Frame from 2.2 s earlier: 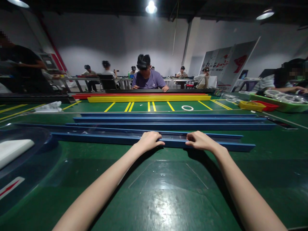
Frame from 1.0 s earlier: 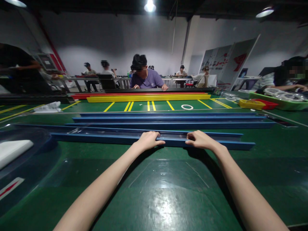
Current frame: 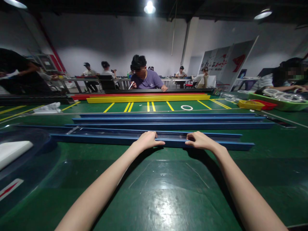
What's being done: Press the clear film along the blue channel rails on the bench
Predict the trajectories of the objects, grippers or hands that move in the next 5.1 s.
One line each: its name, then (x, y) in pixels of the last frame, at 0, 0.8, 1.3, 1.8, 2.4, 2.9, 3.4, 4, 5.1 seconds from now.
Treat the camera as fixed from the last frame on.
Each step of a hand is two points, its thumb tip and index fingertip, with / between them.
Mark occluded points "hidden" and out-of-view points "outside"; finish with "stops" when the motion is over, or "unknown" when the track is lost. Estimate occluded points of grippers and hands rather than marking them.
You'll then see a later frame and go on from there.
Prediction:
long blue channel rail lined with clear film: (151, 139) (152, 139) (152, 139) (154, 139) (160, 139) (160, 139) (160, 140) (161, 140) (166, 139)
left hand: (165, 143)/(157, 139) (161, 144)/(153, 139) (158, 145)/(153, 140) stops
right hand: (185, 143)/(188, 144) (185, 143)/(188, 144) (172, 144)/(173, 141) (174, 143)/(174, 143) (187, 143)/(187, 143) (186, 144)/(187, 143) (186, 144)/(187, 143) (183, 144)/(186, 144) (173, 141)/(172, 142)

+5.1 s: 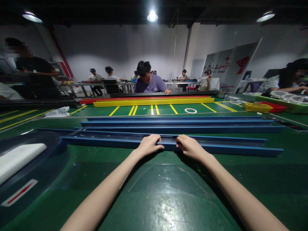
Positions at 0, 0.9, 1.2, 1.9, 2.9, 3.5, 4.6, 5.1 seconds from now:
long blue channel rail lined with clear film: (171, 143) (170, 144) (172, 143) (178, 143) stops
right hand: (178, 145)/(178, 146) (178, 145)/(179, 145) (182, 145)/(181, 145) (194, 146)/(194, 146) (192, 146)/(193, 147) (192, 146)/(194, 147) (175, 146)/(175, 144) (178, 144)/(178, 144)

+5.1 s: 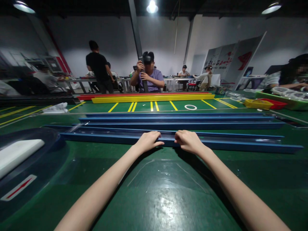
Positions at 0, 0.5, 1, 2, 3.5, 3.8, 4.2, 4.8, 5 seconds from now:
long blue channel rail lined with clear film: (180, 140) (186, 140) (186, 140) (186, 140) (186, 140) (186, 140) (183, 139) (183, 139) (187, 139)
right hand: (177, 141)/(177, 141) (193, 142)/(193, 142) (192, 142)/(194, 142) (192, 142)/(194, 142) (176, 141)/(176, 142) (177, 141)/(177, 141) (187, 142)/(185, 142) (195, 142)/(193, 142) (194, 141)/(193, 142)

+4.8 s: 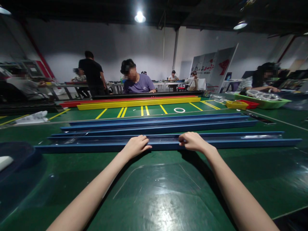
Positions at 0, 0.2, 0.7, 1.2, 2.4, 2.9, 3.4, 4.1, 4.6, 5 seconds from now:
long blue channel rail lined with clear film: (171, 142) (175, 142) (177, 142) (178, 142) (178, 142) (179, 142) (187, 142) stops
right hand: (183, 144)/(181, 144) (182, 144)/(181, 144) (170, 145)/(173, 143) (169, 145)/(169, 144) (165, 146)/(168, 143) (168, 145)/(169, 143) (179, 144)/(182, 143) stops

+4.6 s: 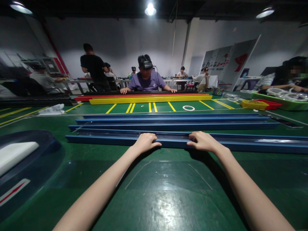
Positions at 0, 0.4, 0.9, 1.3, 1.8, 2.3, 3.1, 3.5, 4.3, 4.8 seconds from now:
long blue channel rail lined with clear film: (197, 141) (197, 141) (197, 141) (198, 141) (197, 141) (197, 141) (199, 141) (202, 142) (210, 143) (209, 143)
left hand: (162, 145)/(154, 144) (162, 144)/(154, 144) (162, 144)/(154, 144) (161, 144)/(155, 142) (161, 145)/(157, 140) (161, 144)/(157, 140) (161, 145)/(158, 140) (161, 146)/(160, 139) (161, 147)/(158, 143) (161, 146)/(158, 144)
right hand: (187, 143)/(191, 143) (187, 143)/(191, 143) (187, 144)/(190, 144) (187, 143)/(187, 141) (187, 144)/(187, 141) (187, 145)/(186, 141) (169, 143)/(171, 143) (176, 143)/(178, 143) (190, 145)/(190, 145) (181, 145)/(186, 145)

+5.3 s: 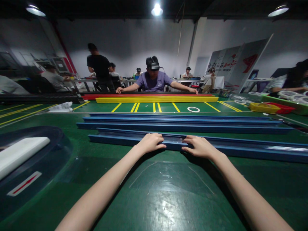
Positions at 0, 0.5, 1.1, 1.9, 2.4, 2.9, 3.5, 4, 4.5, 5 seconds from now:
right hand: (183, 147)/(182, 143) (182, 148)/(180, 143) (182, 148)/(180, 143) (182, 148)/(180, 143) (182, 148)/(180, 143) (182, 148)/(180, 143) (182, 148)/(180, 142) (182, 148)/(180, 143) (182, 148)/(180, 143) (175, 146)/(175, 143)

